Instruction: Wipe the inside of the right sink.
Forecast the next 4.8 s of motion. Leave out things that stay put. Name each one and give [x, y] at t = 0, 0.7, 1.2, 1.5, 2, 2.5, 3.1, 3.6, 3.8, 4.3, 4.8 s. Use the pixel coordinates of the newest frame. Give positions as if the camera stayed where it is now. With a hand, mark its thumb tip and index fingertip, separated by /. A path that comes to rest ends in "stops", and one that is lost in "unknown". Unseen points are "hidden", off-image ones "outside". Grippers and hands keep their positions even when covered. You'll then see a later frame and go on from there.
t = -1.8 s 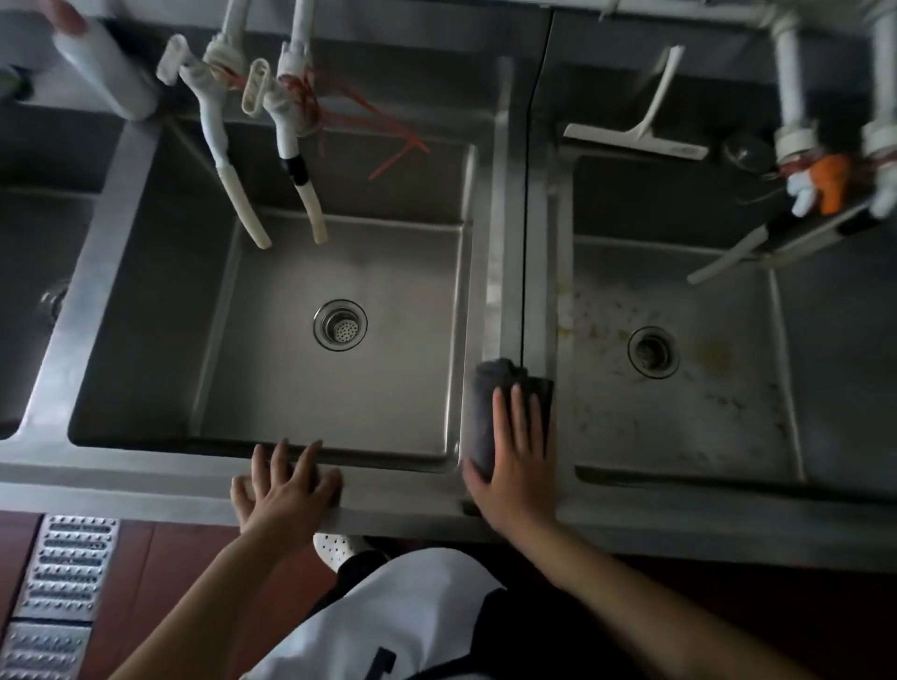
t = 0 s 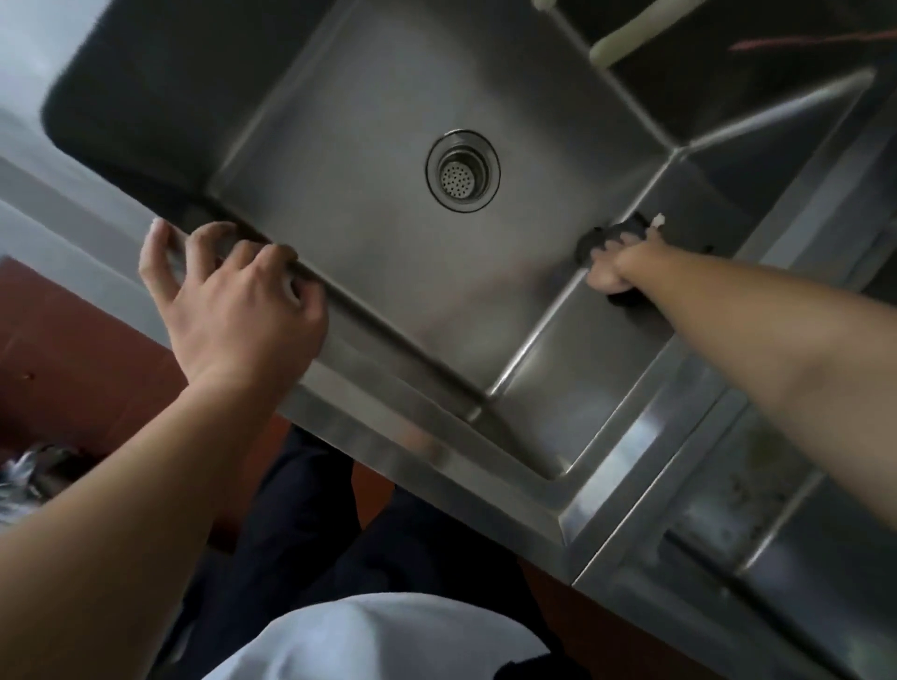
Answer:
dark gray cleaning cloth: [619, 255] [510, 380] [383, 328] [334, 302] [540, 327] [556, 169] [278, 223] [392, 341] [413, 362] [536, 492] [708, 623]
left hand: [304, 265]/[293, 265] [300, 269]/[280, 242] [303, 275]/[285, 252] [306, 272]/[292, 256] [301, 274]/[290, 261] [302, 274]/[299, 284] [297, 280]/[299, 292] [307, 276]/[296, 293] [302, 279]/[292, 299] [316, 302]/[313, 264] [484, 491]/[528, 438]
right hand: [596, 267]/[611, 242] [490, 388]/[490, 397] [381, 321]/[351, 299] [299, 269]/[294, 276] [527, 321]/[538, 318] [526, 204]/[551, 159] [283, 264]/[252, 218] [395, 339]/[360, 308] [443, 377]/[381, 329] [515, 579]/[515, 486] [736, 671]/[736, 587]

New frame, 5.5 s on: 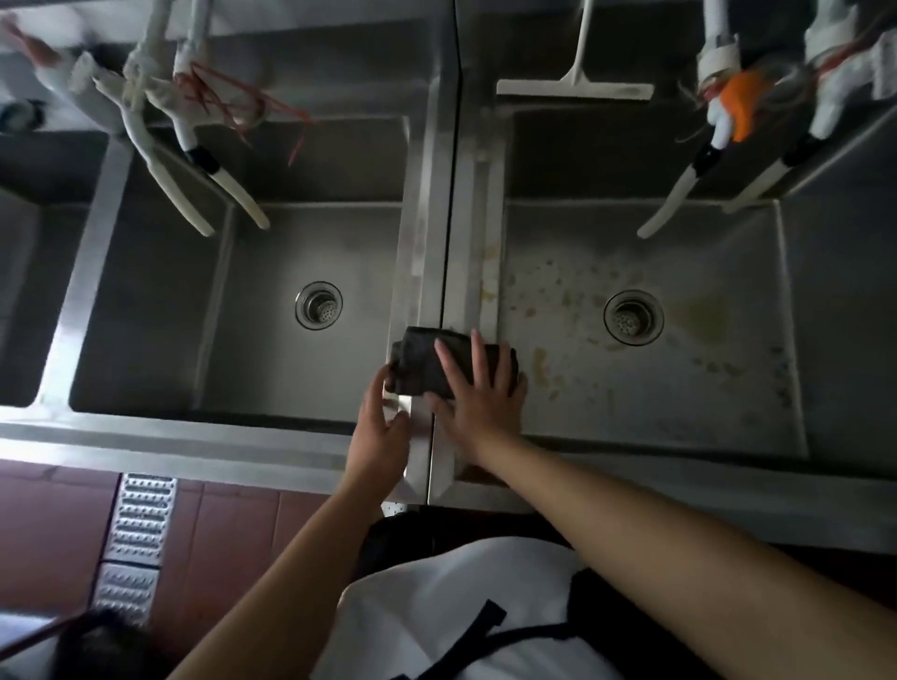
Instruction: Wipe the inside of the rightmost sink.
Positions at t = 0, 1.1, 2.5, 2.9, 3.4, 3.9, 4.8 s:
dark gray cleaning cloth: [451, 365] [439, 424] [464, 464] [476, 464] [469, 475] [449, 436] [431, 464]
left hand: [400, 415]/[389, 365] [416, 450]/[413, 391] [415, 459]/[431, 429] [415, 450]/[426, 437] [411, 446]/[430, 436] [388, 388]/[398, 371] [374, 495]/[389, 489]
right hand: [426, 391]/[444, 342] [458, 437]/[456, 378] [494, 508]/[491, 482] [473, 553]/[485, 500] [518, 510]/[518, 478] [534, 408]/[510, 412] [484, 501]/[470, 486]

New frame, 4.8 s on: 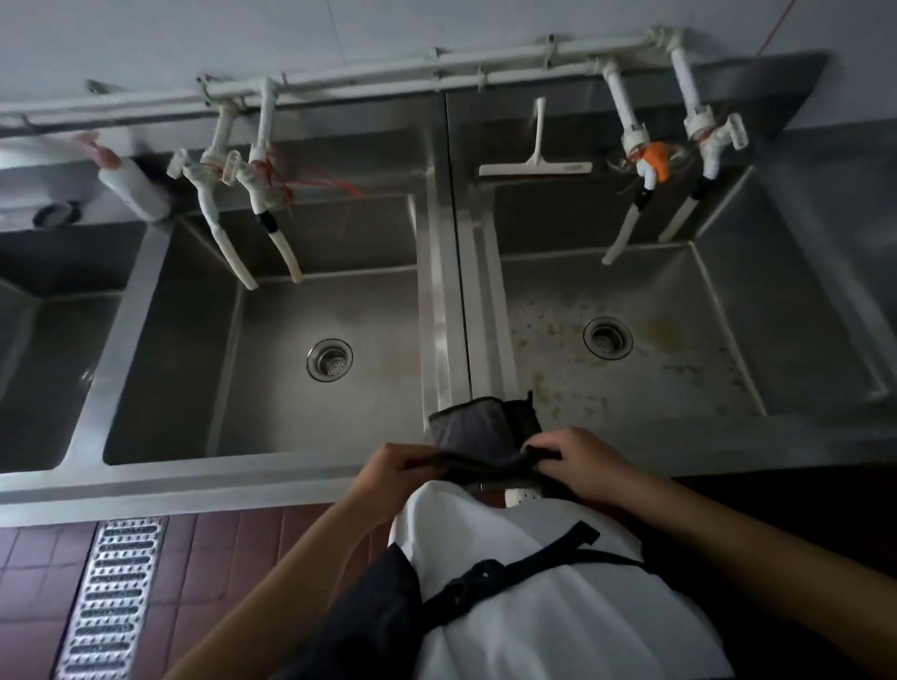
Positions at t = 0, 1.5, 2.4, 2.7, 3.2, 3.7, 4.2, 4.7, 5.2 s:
dark gray cleaning cloth: [486, 439] [521, 340] [489, 273] [514, 374] [569, 297] [531, 282] [550, 403] [532, 281] [492, 289]
left hand: [441, 473]/[458, 459] [515, 293]/[525, 261] [473, 336]/[454, 313] [446, 347]/[453, 321] [489, 280]/[475, 254] stops
right hand: [536, 466]/[520, 458] [506, 324]/[496, 321] [487, 292]/[480, 272] [521, 389]/[503, 376] [565, 286]/[557, 282] [506, 287]/[508, 271] [546, 436]/[522, 418] [503, 294]/[510, 270] [491, 279]/[491, 283]

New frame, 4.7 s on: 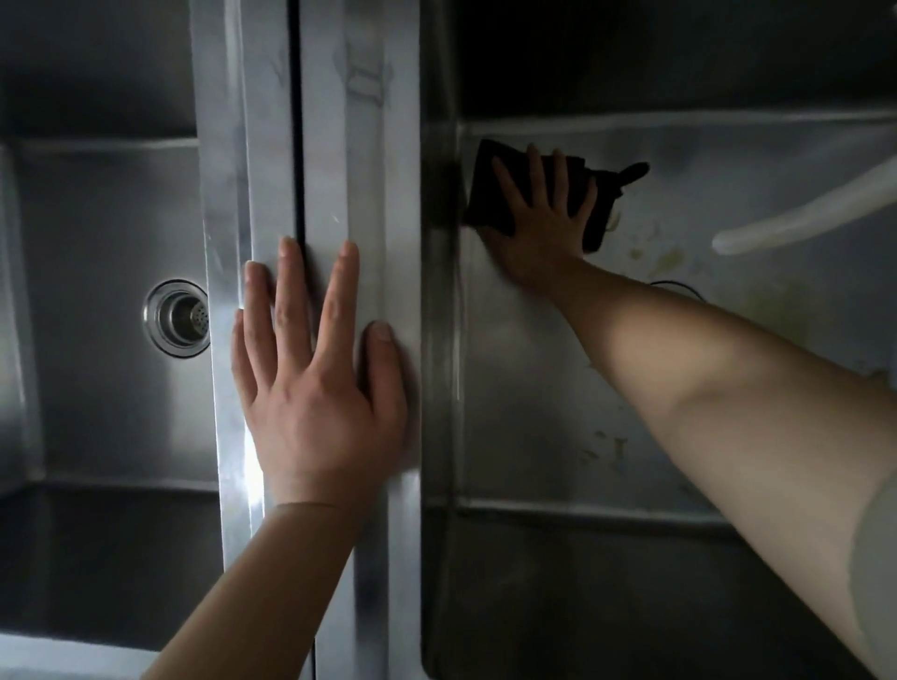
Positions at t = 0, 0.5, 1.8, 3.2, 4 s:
dark gray cleaning cloth: [544, 196] [448, 231] [467, 508] [673, 498] [514, 544]
left hand: [372, 328]/[334, 251] [373, 330]/[337, 249] [374, 330]/[338, 245] [368, 341]/[335, 252] [366, 346]/[342, 284]
right hand: [480, 225]/[503, 163] [443, 216]/[451, 207] [488, 461]/[447, 469] [632, 484]/[636, 452] [467, 533]/[484, 519]

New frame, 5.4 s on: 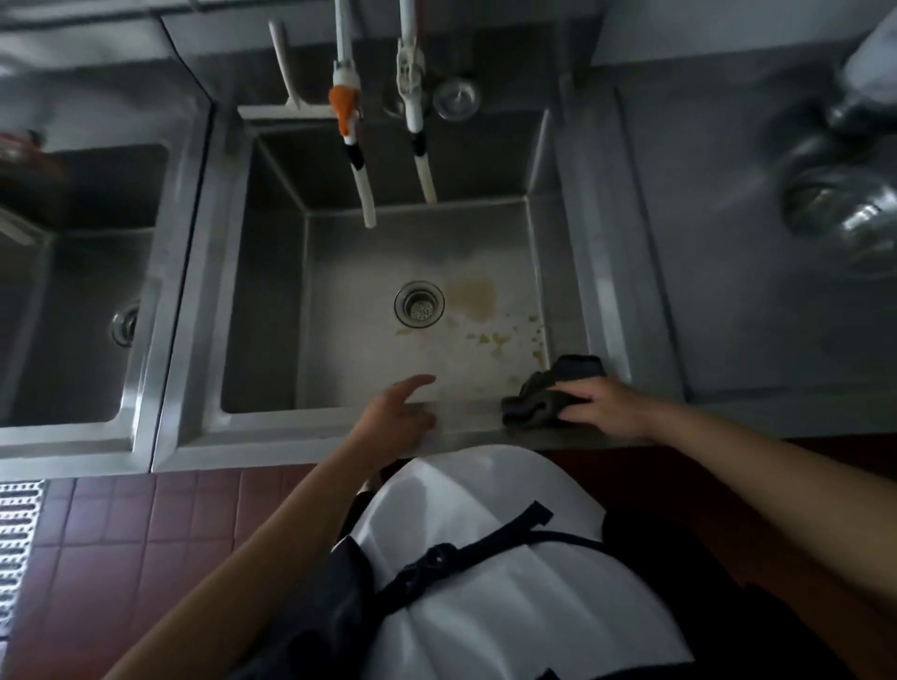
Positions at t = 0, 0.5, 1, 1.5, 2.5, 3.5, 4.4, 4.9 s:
dark gray cleaning cloth: [552, 391] [474, 333] [322, 321] [341, 328] [343, 258] [465, 292] [499, 312] [494, 214]
left hand: [424, 421]/[430, 382] [467, 355]/[472, 328] [322, 330]/[325, 318] [372, 328]/[353, 305] [368, 246]/[345, 237] [491, 307]/[496, 287] [512, 337]/[530, 317] [519, 220]/[519, 201]
right hand: [553, 416]/[535, 395] [498, 278]/[478, 267] [446, 345]/[458, 339] [487, 328]/[498, 308] [481, 313]/[492, 287] [546, 230]/[544, 207] [568, 231]/[570, 196] [568, 229]/[569, 196]

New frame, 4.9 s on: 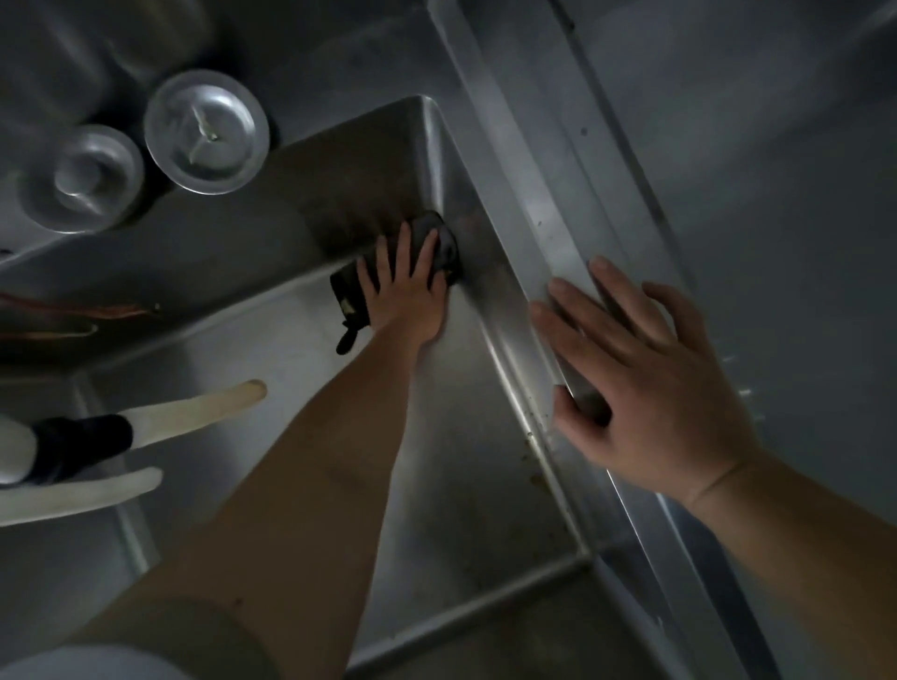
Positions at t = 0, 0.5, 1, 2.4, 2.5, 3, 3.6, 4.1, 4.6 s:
dark gray cleaning cloth: [395, 269] [473, 439] [421, 562] [446, 482] [444, 495] [278, 641] [222, 678] [262, 663] [344, 611]
left hand: [439, 270]/[426, 232] [527, 451]/[514, 405] [437, 623]/[464, 581] [482, 518]/[496, 479] [480, 541]/[495, 500] outside/[318, 652] outside outside outside
right hand: [563, 375]/[544, 299] [565, 390]/[547, 301] outside/[488, 606] outside outside outside [256, 672]/[237, 607] outside [335, 651]/[303, 644]

